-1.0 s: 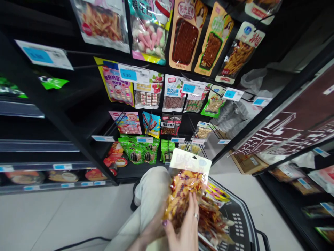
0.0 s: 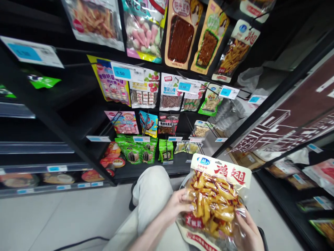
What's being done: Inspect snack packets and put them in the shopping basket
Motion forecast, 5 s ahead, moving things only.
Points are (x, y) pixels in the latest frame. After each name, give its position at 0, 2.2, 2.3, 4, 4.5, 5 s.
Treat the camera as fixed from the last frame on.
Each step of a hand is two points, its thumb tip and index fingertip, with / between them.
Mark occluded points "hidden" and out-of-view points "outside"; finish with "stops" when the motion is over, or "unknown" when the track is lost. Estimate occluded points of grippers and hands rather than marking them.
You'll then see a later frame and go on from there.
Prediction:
clear chicken wing packet with cream header: (214, 202) (209, 210) (211, 209) stops
left hand: (196, 211)/(196, 193) (192, 209)/(193, 186) (193, 204)/(193, 192) unknown
right hand: (236, 211)/(233, 200) (219, 215)/(210, 202) (223, 225)/(219, 206) (227, 212)/(225, 202) (227, 210)/(225, 202) (226, 209)/(225, 200)

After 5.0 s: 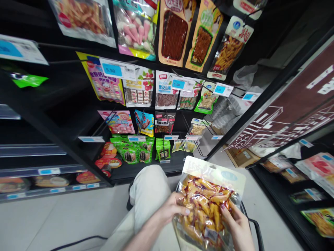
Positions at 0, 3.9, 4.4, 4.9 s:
clear chicken wing packet with cream header: (208, 204) (156, 204) (178, 202) (199, 200)
right hand: (221, 205)/(220, 196) (177, 201)/(181, 197) unknown

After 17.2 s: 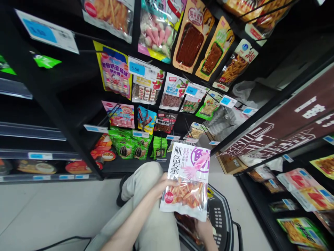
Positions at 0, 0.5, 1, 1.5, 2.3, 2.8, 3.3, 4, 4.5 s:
white and purple squid strip packets: (186, 181) (185, 181) (185, 181) (185, 180) (184, 174) (189, 179) (191, 185) (193, 184) (194, 183)

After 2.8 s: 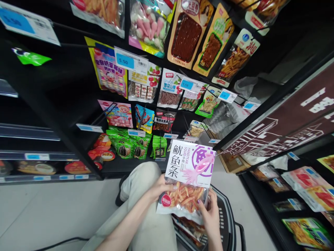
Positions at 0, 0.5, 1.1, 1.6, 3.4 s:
white and purple squid strip packets: (187, 179) (188, 185) (191, 184) stops
left hand: (177, 190)/(179, 177) (178, 186)/(170, 159) (179, 195)/(180, 184) (179, 194)/(182, 184) (180, 193)/(176, 193)
right hand: (199, 199)/(202, 191) (197, 205)/(196, 202) (199, 202)/(199, 197) unknown

